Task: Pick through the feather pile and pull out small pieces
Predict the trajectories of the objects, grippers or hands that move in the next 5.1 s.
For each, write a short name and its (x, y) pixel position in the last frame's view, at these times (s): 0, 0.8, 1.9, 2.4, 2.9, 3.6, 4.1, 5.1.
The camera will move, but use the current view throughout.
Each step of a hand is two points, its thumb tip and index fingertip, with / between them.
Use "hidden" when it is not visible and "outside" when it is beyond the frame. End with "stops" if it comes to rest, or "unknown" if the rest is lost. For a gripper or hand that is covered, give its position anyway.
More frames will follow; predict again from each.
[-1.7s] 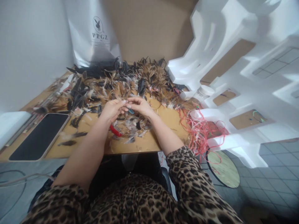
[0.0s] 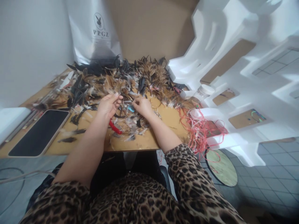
bunch of brown feathers: (114, 88) (122, 96) (119, 93) (128, 100) (134, 105) (126, 99) (132, 103) (127, 97)
left hand: (119, 94)/(119, 96) (126, 102)/(124, 103) (124, 100)/(125, 103) (133, 108)/(131, 111) (139, 114)/(135, 118) (127, 104)/(128, 107) (137, 113)/(134, 118) (131, 106)/(130, 108)
right hand: (134, 103)/(134, 104) (135, 99)/(132, 98) (135, 102)/(134, 105) (133, 100)/(131, 102) (135, 105)/(135, 106) (129, 105)/(129, 107) (134, 105)/(136, 106) (131, 103)/(132, 105)

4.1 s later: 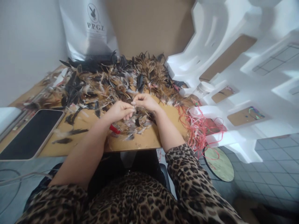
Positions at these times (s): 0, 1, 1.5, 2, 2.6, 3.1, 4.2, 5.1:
bunch of brown feathers: (130, 101) (125, 95) (126, 95) (128, 95) (128, 95) (129, 94) (127, 93) (128, 97)
left hand: (136, 111)/(133, 116) (129, 104)/(128, 106) (130, 105)/(131, 105) (132, 104)/(130, 104) (131, 103)/(127, 102) (131, 105)/(130, 102) (129, 101)/(128, 101) (130, 108)/(131, 108)
right hand: (132, 103)/(134, 104) (129, 101)/(131, 103) (130, 99)/(128, 99) (131, 96)/(130, 98) (130, 96)/(130, 98) (129, 96)/(131, 99) (129, 96)/(130, 98) (129, 103)/(130, 105)

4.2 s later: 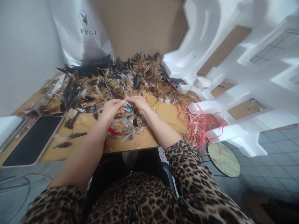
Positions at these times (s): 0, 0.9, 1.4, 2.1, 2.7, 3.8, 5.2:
left hand: (125, 102)/(125, 103) (127, 109)/(128, 109) (123, 102)/(122, 100) (125, 103)/(125, 101) (129, 106)/(127, 98) (124, 100)/(125, 100) (123, 103)/(122, 102)
right hand: (125, 97)/(126, 100) (125, 104)/(126, 106) (126, 100)/(129, 101) (125, 100)/(126, 100) (128, 97)/(129, 97) (127, 101)/(128, 101) (127, 99)/(126, 98)

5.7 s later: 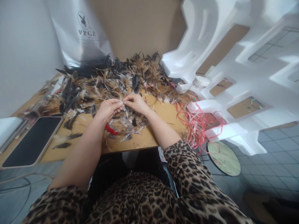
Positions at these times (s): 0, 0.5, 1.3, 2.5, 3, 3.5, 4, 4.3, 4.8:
bunch of brown feathers: (121, 97) (120, 98) (122, 100) (124, 101) (124, 100) (122, 96) (119, 90) (118, 91) (120, 93)
right hand: (125, 102)/(123, 103) (125, 103)/(124, 105) (125, 106)/(124, 107) (130, 103)/(129, 103) (129, 102)/(129, 102) (127, 95)/(128, 95) (121, 97)/(123, 98) (120, 96)/(124, 99) (122, 99)/(124, 101)

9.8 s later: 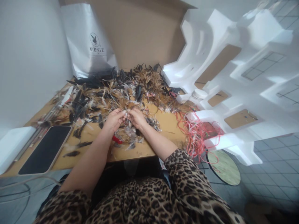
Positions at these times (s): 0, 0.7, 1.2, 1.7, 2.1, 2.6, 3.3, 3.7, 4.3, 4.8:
bunch of brown feathers: (127, 106) (127, 105) (126, 106) (124, 103) (123, 105) (124, 103) (125, 104) (125, 105) (124, 106) (152, 96)
right hand: (127, 110)/(131, 113) (128, 108)/(132, 111) (128, 108)/(134, 112) (128, 108)/(128, 110) (125, 113)/(125, 114) (126, 110)/(129, 112) (128, 111)/(128, 112) (127, 111)/(128, 112) (124, 114)/(125, 115) (156, 100)/(155, 102)

